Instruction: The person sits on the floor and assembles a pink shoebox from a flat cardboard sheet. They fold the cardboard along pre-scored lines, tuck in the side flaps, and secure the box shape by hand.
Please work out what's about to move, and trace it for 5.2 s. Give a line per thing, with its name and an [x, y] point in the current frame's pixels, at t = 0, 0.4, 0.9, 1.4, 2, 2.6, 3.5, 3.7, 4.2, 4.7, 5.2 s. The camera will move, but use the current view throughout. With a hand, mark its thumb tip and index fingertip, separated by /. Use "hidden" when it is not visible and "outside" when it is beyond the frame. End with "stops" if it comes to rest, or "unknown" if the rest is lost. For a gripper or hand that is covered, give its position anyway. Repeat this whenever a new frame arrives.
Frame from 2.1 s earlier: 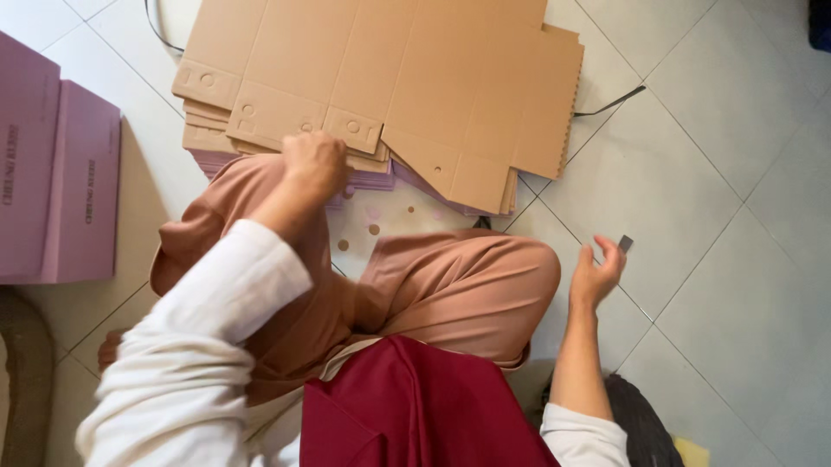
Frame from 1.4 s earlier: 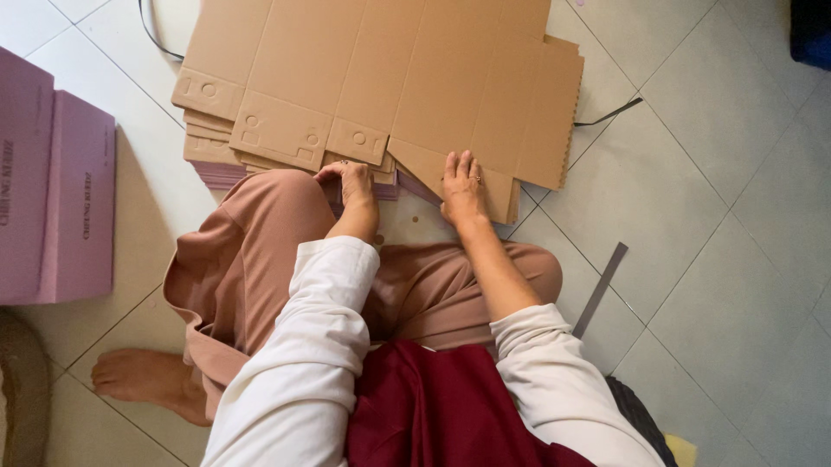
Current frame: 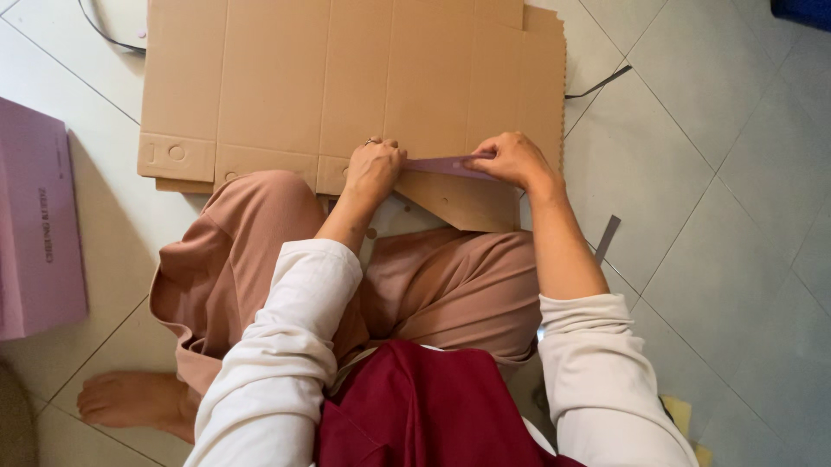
pink and brown cardboard shoebox sheet: [353, 78] [353, 90] [352, 75] [359, 69] [360, 62] [361, 60] outside [447, 18] [348, 175] [348, 163] [316, 138]
left hand: [397, 158]/[400, 159] [394, 173]/[383, 154] [366, 195]/[374, 150] [357, 169]/[369, 142] [368, 127]/[346, 97] [331, 164]/[313, 107] [335, 164]/[347, 47] [290, 94]/[314, 73] [316, 243]/[294, 192] [351, 231]/[360, 189] [412, 272]/[397, 259]
right hand: [470, 168]/[475, 160] [452, 168]/[491, 120] [450, 157]/[451, 131] [462, 147]/[463, 136] [464, 151]/[463, 140] [464, 144]/[463, 126] [594, 52]/[585, 43] [608, 108]/[612, 101] [505, 255]/[504, 250] [483, 234]/[486, 220] [451, 296]/[448, 277]

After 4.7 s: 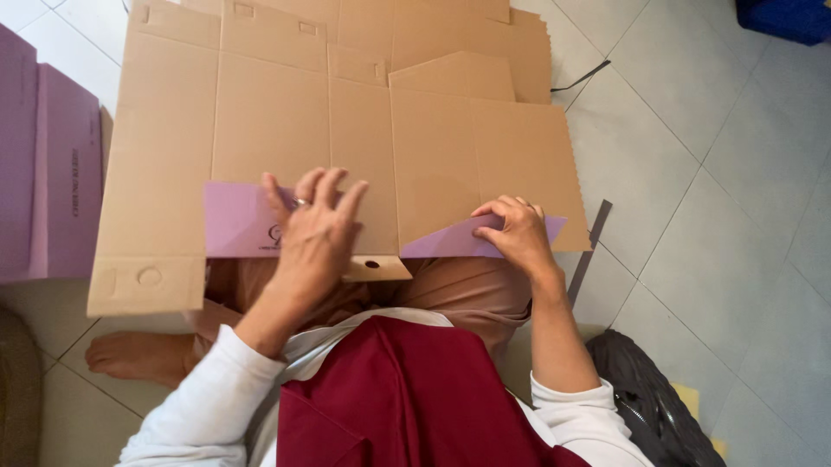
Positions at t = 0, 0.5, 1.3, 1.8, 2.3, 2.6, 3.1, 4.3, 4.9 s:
pink and brown cardboard shoebox sheet: [348, 162] [318, 135] [305, 153] [295, 103] [310, 96] [306, 84] [303, 84] [334, 127] [339, 118]
left hand: [350, 225]/[359, 183] [409, 266]/[395, 253] [321, 270]/[307, 242] [330, 222]/[306, 200] [354, 273]/[335, 248] [348, 216]/[306, 186] [353, 218]/[320, 150] [335, 262]/[329, 252] [334, 248]/[317, 244]
right hand: [477, 231]/[479, 218] [445, 279]/[442, 262] [503, 257]/[475, 233] [483, 168]/[482, 157] [408, 141]/[430, 111] [383, 124]/[401, 85] [369, 191]/[383, 90] [516, 247]/[524, 256] [509, 249]/[519, 256]

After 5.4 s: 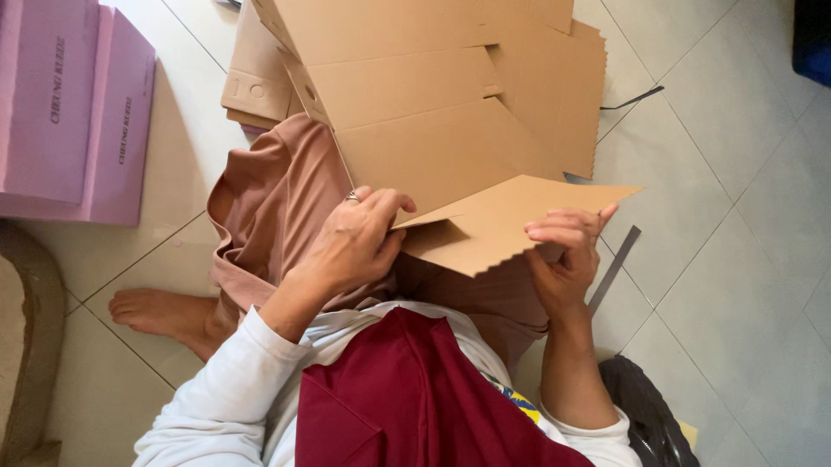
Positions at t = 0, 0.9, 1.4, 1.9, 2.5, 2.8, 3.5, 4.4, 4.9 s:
pink and brown cardboard shoebox sheet: [415, 110] [428, 89] [444, 87] [443, 104] [455, 100] [424, 93] [402, 110] [419, 199] [355, 205]
left hand: [400, 233]/[404, 209] [404, 221]/[412, 192] [401, 225]/[373, 130] [407, 225]/[400, 159] [403, 214]/[407, 212] [333, 183]/[326, 178] [298, 220]/[318, 216] [284, 173]/[331, 152] [306, 283]/[317, 215]
right hand: [531, 235]/[537, 234] [470, 178]/[487, 151] [436, 232]/[471, 143] [432, 228]/[454, 196] [469, 244]/[485, 210] [555, 313]/[560, 256] [513, 233]/[529, 212] [437, 307]/[434, 300] [363, 310]/[359, 295]

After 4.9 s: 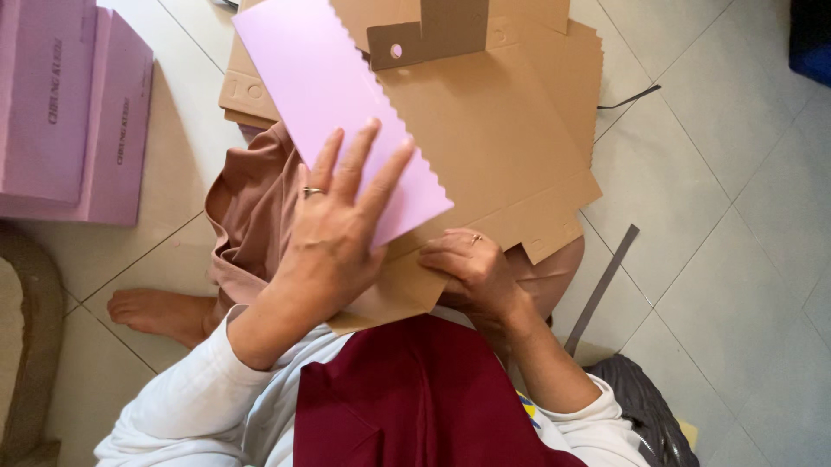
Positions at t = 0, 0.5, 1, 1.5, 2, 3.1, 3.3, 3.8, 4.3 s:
pink and brown cardboard shoebox sheet: [428, 149] [370, 139] [378, 155] [382, 169] [391, 146] [349, 153] [350, 151] [395, 139] [423, 71]
left hand: [374, 238]/[399, 149] [258, 235]/[246, 216] [267, 251]/[196, 257] [395, 266]/[360, 211] [396, 233]/[401, 217] [343, 245]/[357, 235] [350, 239]/[356, 232] [356, 177]/[351, 171] [336, 77]/[304, 35]
right hand: [427, 275]/[423, 258] [411, 237]/[406, 227] [389, 199]/[392, 210] [412, 240]/[407, 239] [410, 228]/[428, 217] [425, 217]/[431, 190] [419, 217]/[432, 189] [468, 207]/[459, 190] [473, 231]/[474, 161]

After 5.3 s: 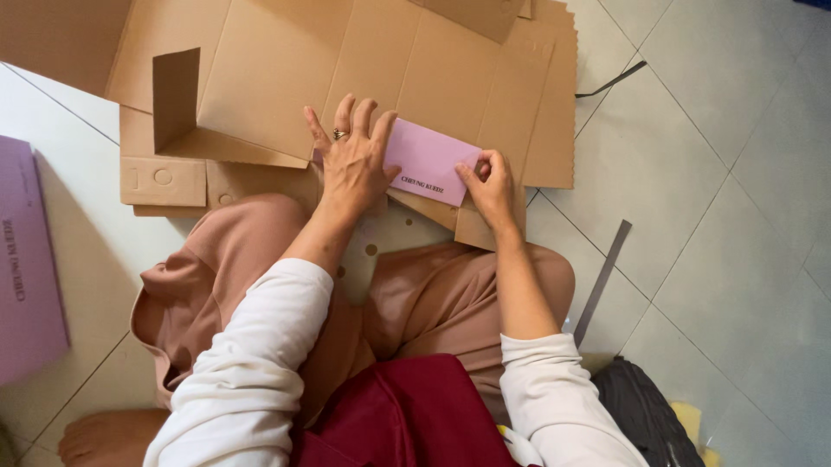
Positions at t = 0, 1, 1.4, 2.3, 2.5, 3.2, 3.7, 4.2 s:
pink and brown cardboard shoebox sheet: [344, 78] [335, 101] [334, 100] [454, 128] [459, 115] [454, 110] [458, 108] [453, 98]
left hand: [394, 172]/[391, 116] [398, 204]/[442, 162] [399, 206]/[442, 166] [356, 155]/[369, 133] [406, 217]/[422, 197] [399, 214]/[410, 176] [408, 236]/[414, 175] [429, 198]/[416, 180]
right hand: [458, 168]/[477, 163] [473, 275]/[490, 213] [497, 220]/[499, 213] [360, 264]/[364, 222] [427, 265]/[429, 197] [451, 250]/[455, 183] [454, 242]/[456, 182] [466, 216]/[457, 181]

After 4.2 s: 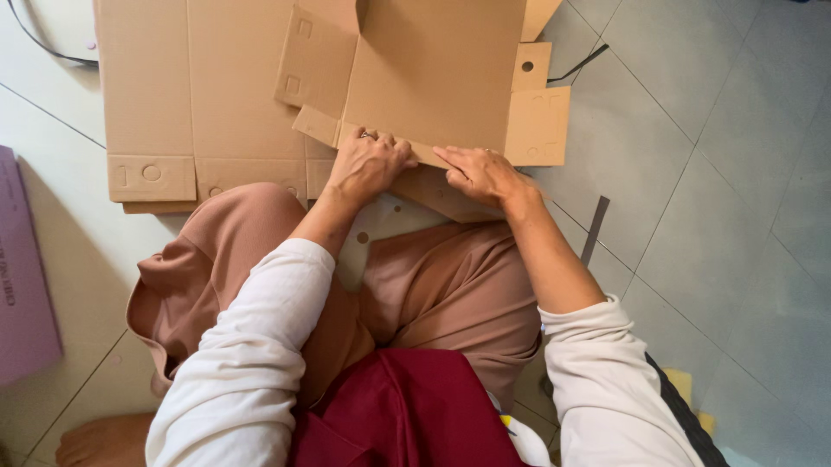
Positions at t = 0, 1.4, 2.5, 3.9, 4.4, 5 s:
pink and brown cardboard shoebox sheet: [428, 65] [402, 86] [384, 72] [395, 75] [396, 78] [394, 82]
left hand: [414, 163]/[399, 148] [374, 155]/[371, 148] [442, 199]/[425, 202] [415, 181]/[407, 179] stops
right hand: [449, 179]/[439, 148] [508, 184]/[503, 173] [494, 187]/[493, 168] [436, 187]/[448, 178] [432, 183]/[430, 193] [425, 182]/[429, 192]

